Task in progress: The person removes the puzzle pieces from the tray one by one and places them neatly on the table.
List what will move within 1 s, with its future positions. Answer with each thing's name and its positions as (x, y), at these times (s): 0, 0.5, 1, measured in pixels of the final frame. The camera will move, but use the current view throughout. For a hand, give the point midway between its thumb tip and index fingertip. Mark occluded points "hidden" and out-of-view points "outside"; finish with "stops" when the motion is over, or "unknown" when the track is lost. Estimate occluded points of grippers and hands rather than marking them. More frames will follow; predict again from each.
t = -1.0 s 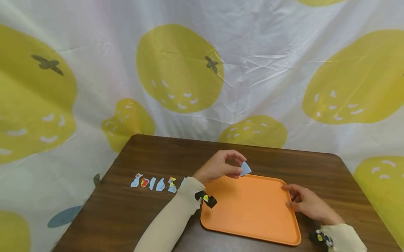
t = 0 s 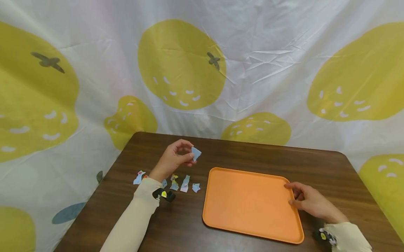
light blue paper puzzle piece: (196, 153) (165, 152) (143, 157)
left hand: (196, 150) (168, 148) (148, 153)

